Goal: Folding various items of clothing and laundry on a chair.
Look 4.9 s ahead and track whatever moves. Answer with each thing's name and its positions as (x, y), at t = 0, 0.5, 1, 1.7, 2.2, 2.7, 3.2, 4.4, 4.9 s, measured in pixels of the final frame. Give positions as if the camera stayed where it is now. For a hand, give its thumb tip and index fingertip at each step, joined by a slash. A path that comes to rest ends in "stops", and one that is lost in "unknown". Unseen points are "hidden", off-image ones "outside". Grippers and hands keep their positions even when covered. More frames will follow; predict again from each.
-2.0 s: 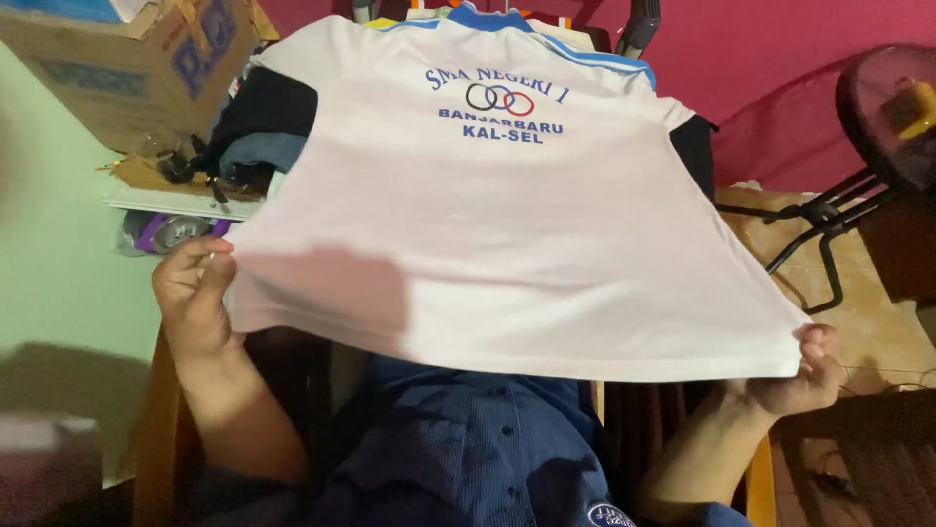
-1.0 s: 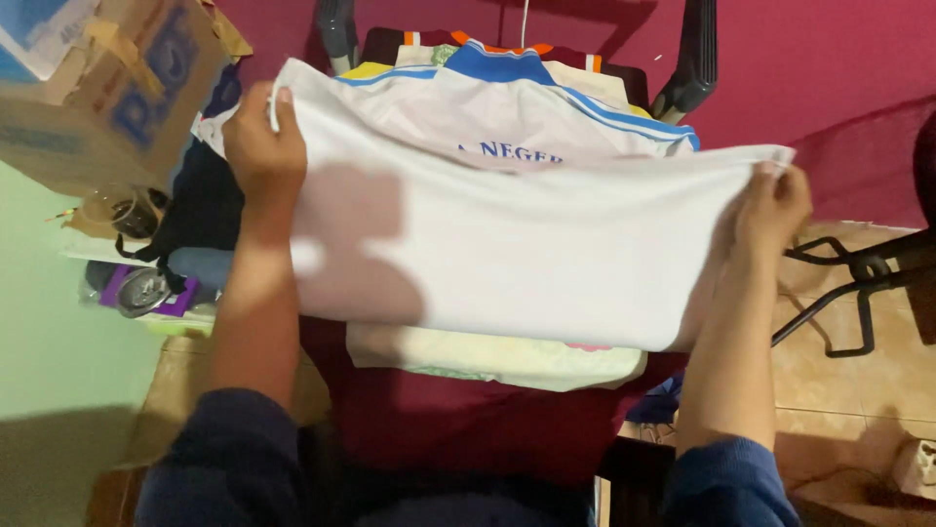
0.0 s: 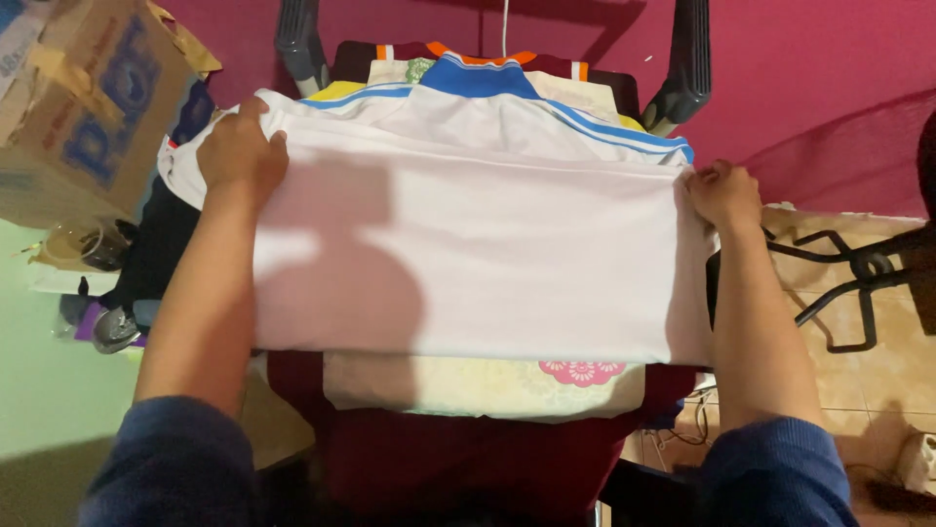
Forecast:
white long-sleeved shirt with blue trim: (475, 227) (477, 227) (462, 227) (457, 226) (464, 223) (463, 224) (460, 214) (459, 214) (453, 209)
left hand: (279, 133)/(262, 109) (342, 122)/(327, 108) (185, 146)/(149, 133) (83, 155)/(61, 131) (57, 151)/(68, 122) (123, 177)/(126, 177) (361, 104)/(360, 87) (424, 61)/(413, 45) (390, 142)/(379, 111)
right hand: (695, 174)/(699, 177) (659, 155)/(666, 152) (718, 188)/(713, 207) (713, 198)/(704, 201) (850, 210)/(859, 193) (730, 175)/(716, 166) (616, 122)/(611, 118) (554, 78)/(558, 59) (645, 157)/(657, 157)

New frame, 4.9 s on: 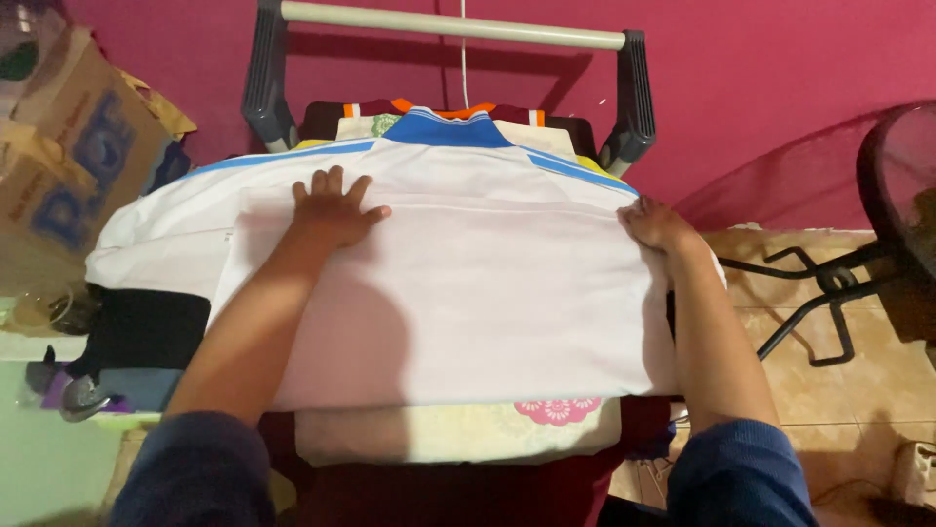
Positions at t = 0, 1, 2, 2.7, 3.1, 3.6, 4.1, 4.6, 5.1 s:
white long-sleeved shirt with blue trim: (446, 266) (470, 253) (460, 266) (466, 278) (470, 280) (469, 284) (457, 282) (464, 268) (464, 258)
left hand: (380, 206)/(367, 176) (255, 138)/(246, 136) (248, 338)/(237, 339) (217, 393)/(219, 399) (230, 402)/(230, 403) (254, 334)/(239, 335) (241, 288)/(240, 299) (275, 202)/(261, 199) (257, 192)/(246, 191)
right hand: (632, 205)/(642, 202) (674, 187)/(677, 187) (671, 337)/(684, 337) (719, 364)/(717, 369) (719, 359)/(720, 372) (688, 302)/(699, 303) (685, 284)/(684, 287) (669, 228)/(668, 230) (659, 220)/(665, 219)

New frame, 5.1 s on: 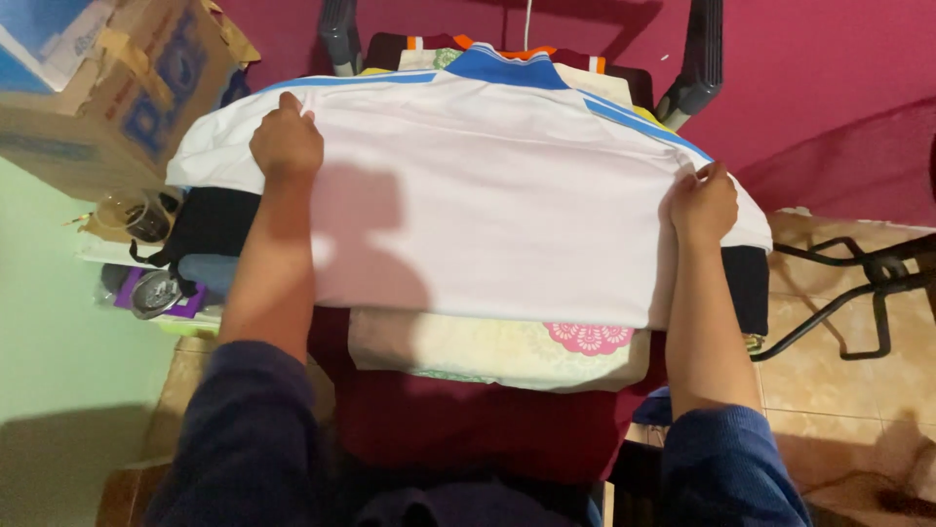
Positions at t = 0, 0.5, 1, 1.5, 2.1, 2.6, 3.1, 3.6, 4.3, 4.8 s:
white long-sleeved shirt with blue trim: (494, 198) (497, 201) (493, 216) (489, 216) (494, 213) (495, 207) (497, 210) (494, 201) (487, 204) (484, 207)
left hand: (305, 114)/(295, 112) (282, 277)/(270, 271) (265, 297)/(271, 291) (277, 269)/(279, 270) (279, 282)/(274, 303) (243, 291)/(249, 295) (321, 208)/(285, 184) (367, 150)/(340, 115) (357, 142)/(333, 113) (453, 79)/(467, 69)
right hand: (694, 176)/(700, 176) (715, 313)/(713, 318) (731, 338)/(727, 341) (718, 288)/(716, 284) (731, 302)/(734, 309) (731, 333)/(745, 336) (716, 258)/(737, 241) (732, 180)/(752, 201) (791, 251)/(778, 239) (703, 171)/(754, 132)

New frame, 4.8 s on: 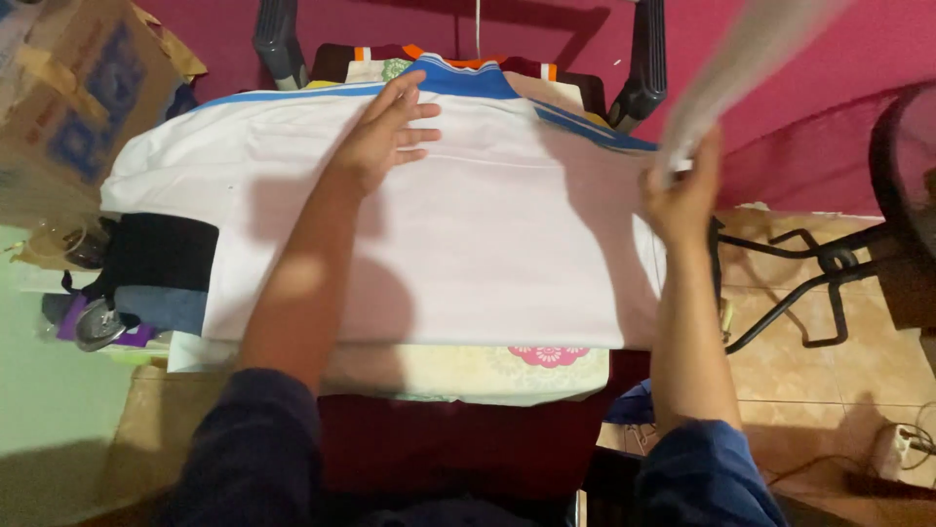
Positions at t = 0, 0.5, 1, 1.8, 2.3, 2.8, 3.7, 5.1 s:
white long-sleeved shirt with blue trim: (446, 217) (446, 220) (442, 215) (448, 225) (484, 222) (482, 222) (460, 218) (460, 216)
left hand: (401, 89)/(419, 78) (442, 110)/(430, 102) (393, 135)/(384, 123) (137, 163)/(87, 169) (170, 190)/(157, 209) (69, 102)/outside (311, 159)/(291, 134) (389, 202)/(380, 176)
right hand: (660, 173)/(705, 133) (579, 225)/(594, 191) (600, 187)/(626, 171) (585, 165)/(611, 149) (618, 152)/(658, 118) (578, 147)/(613, 113) (555, 117)/(540, 120) (583, 176)/(589, 155)

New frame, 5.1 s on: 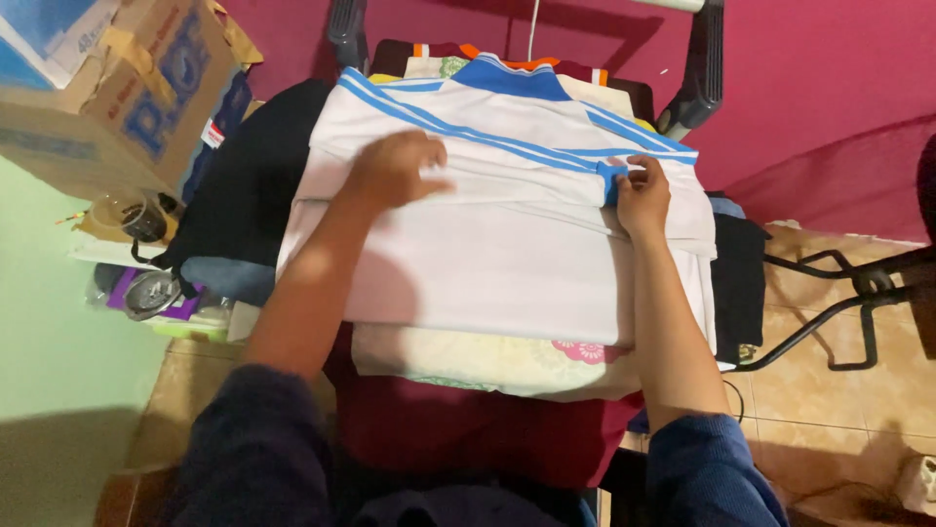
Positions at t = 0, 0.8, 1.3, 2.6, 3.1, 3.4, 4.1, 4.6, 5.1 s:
white long-sleeved shirt with blue trim: (500, 208) (500, 216) (501, 218) (484, 255) (467, 255) (449, 250) (437, 242) (434, 242) (441, 255)
left hand: (438, 187)/(432, 160) (306, 293)/(281, 284) (283, 267)/(289, 273) (732, 237)/(726, 184) (597, 167)/(589, 135) (481, 186)/(479, 152) (606, 134)/(564, 126) (571, 111)/(562, 121) (556, 225)/(561, 192)
right hand: (626, 176)/(634, 155) (694, 340)/(710, 341) (709, 330)/(716, 326) (636, 355)/(649, 330) (540, 373)/(539, 348) (492, 396)/(488, 361) (577, 390)/(587, 413) (572, 393)/(571, 410) (624, 350)/(622, 365)

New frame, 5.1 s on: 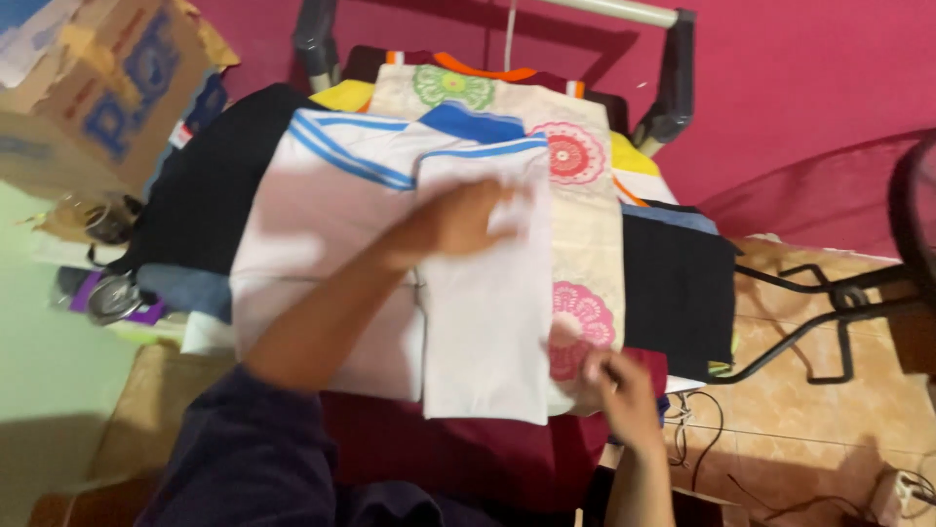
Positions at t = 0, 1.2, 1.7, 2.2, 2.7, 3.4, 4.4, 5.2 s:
white long-sleeved shirt with blue trim: (402, 263) (404, 268) (404, 274) (396, 278) (411, 273) (473, 278) (479, 289) (476, 286)
left hand: (519, 235)/(526, 202) (428, 376)/(414, 370) (394, 398)/(376, 367) (271, 364)/(227, 348) (266, 399)/(263, 390) (504, 479)/(498, 442) (459, 445)/(463, 421) (402, 400)/(382, 373)
right hand: (586, 364)/(584, 379) (581, 320)/(588, 296) (537, 394)/(548, 379) (474, 149)/(490, 134) (307, 155)/(305, 103) (510, 192)/(508, 167) (491, 426)/(486, 406) (542, 410)/(566, 392)

